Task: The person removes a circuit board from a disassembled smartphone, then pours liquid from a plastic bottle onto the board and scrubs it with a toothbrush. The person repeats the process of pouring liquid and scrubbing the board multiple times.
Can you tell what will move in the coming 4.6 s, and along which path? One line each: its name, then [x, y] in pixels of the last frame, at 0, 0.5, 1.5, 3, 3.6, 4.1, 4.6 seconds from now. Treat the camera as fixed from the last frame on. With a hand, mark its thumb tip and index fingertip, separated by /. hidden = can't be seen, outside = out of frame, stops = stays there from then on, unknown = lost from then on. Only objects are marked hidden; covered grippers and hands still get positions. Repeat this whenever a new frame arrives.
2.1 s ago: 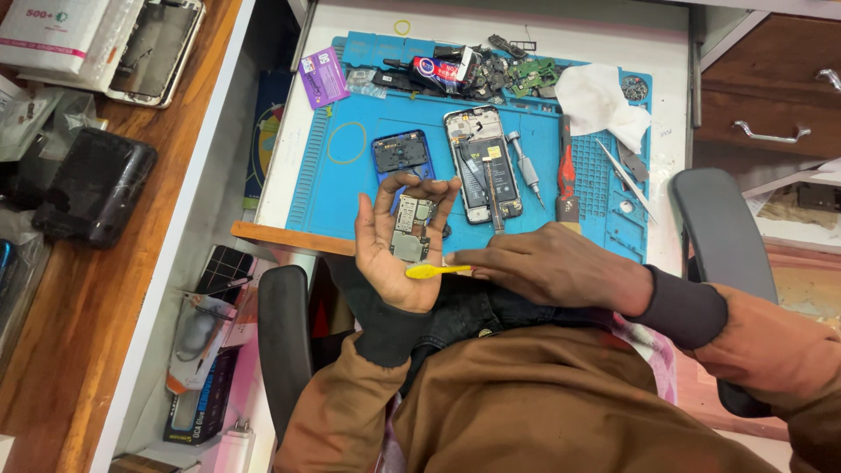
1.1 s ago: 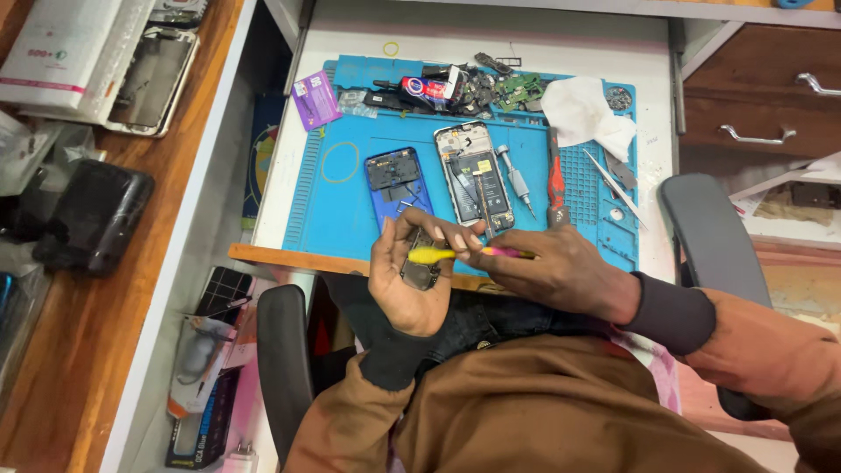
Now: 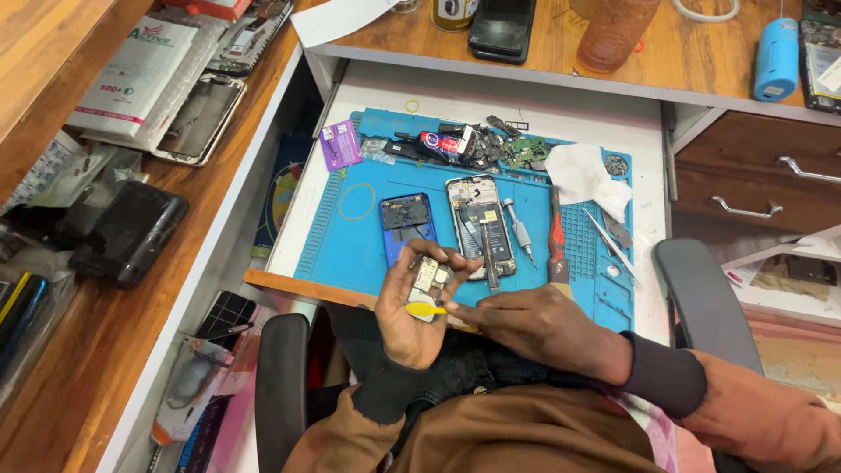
small phone circuit board: [427, 285] [417, 288] [414, 283] [426, 286] [432, 295] [409, 287] [476, 281]
yellow and pink toothbrush: [460, 311] [473, 286] [475, 277] [464, 307] [466, 302] [469, 329] [528, 260]
left hand: [400, 250]/[435, 259] [386, 247]/[420, 257] [371, 250]/[414, 251] [388, 251]/[429, 242] [393, 256]/[444, 239] [366, 253]/[408, 239] [414, 267]/[454, 241]
right hand: [486, 329]/[459, 306] [497, 307]/[463, 289] [498, 296]/[468, 279] [494, 319]/[467, 305] [494, 310]/[472, 295] [493, 339]/[471, 324] [501, 284]/[499, 264]

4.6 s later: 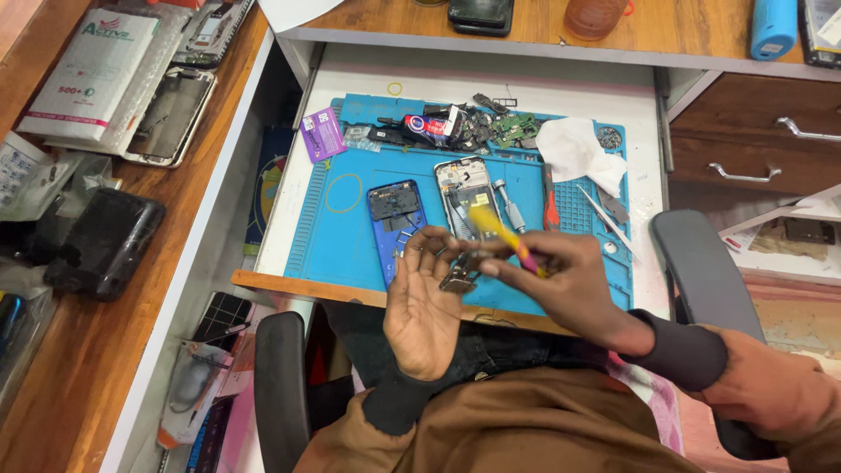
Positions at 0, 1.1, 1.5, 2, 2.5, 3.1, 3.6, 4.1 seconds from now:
small phone circuit board: [463, 271] [402, 267] [404, 263] [408, 260] [412, 263] [412, 261] [416, 261] [409, 262]
yellow and pink toothbrush: [516, 246] hidden hidden [498, 235] [497, 253] [490, 248] [481, 258] [471, 284]
brownish plastic bottle: [595, 16] [595, 16] [579, 16] [476, 156] [483, 169] [483, 160] [471, 174] [454, 198]
left hand: [396, 261]/[438, 230] [356, 242]/[400, 232] [369, 237]/[403, 218] [370, 236]/[405, 205] [372, 237]/[408, 203] [373, 234]/[412, 202] [372, 240]/[412, 215] [367, 236]/[414, 201]
right hand: [489, 272]/[486, 251] [621, 28]/[662, 1] [608, 41]/[649, 27] [474, 187]/[445, 162] [482, 195]/[449, 182] [483, 185]/[453, 168] [481, 201]/[445, 183] [464, 225]/[432, 209]

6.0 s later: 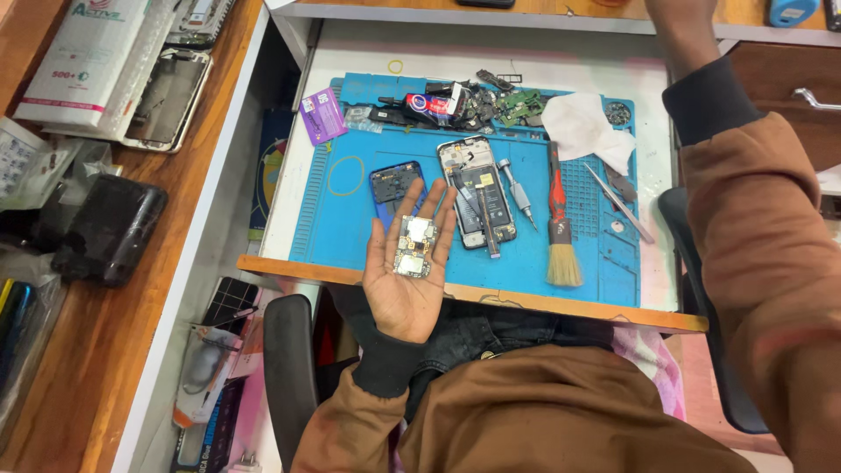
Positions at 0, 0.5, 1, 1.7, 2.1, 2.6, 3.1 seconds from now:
small phone circuit board: [415, 247] [412, 241] [415, 244] [409, 250] [404, 251] [387, 262] [407, 264]
yellow and pink toothbrush: hidden [485, 172] [467, 241] [459, 266] [451, 269] [444, 266] [451, 238]
left hand: [372, 217]/[418, 182] [369, 216]/[413, 179] [373, 216]/[420, 185] [363, 221]/[396, 235] [361, 223]/[394, 235] [339, 230]/[378, 247] [365, 230]/[401, 246]
right hand: [665, 16]/[676, 13] [536, 173]/[515, 182] [485, 250]/[482, 257] [481, 282]/[472, 273] [475, 277]/[471, 271] [470, 285]/[469, 277] [482, 276]/[465, 262]

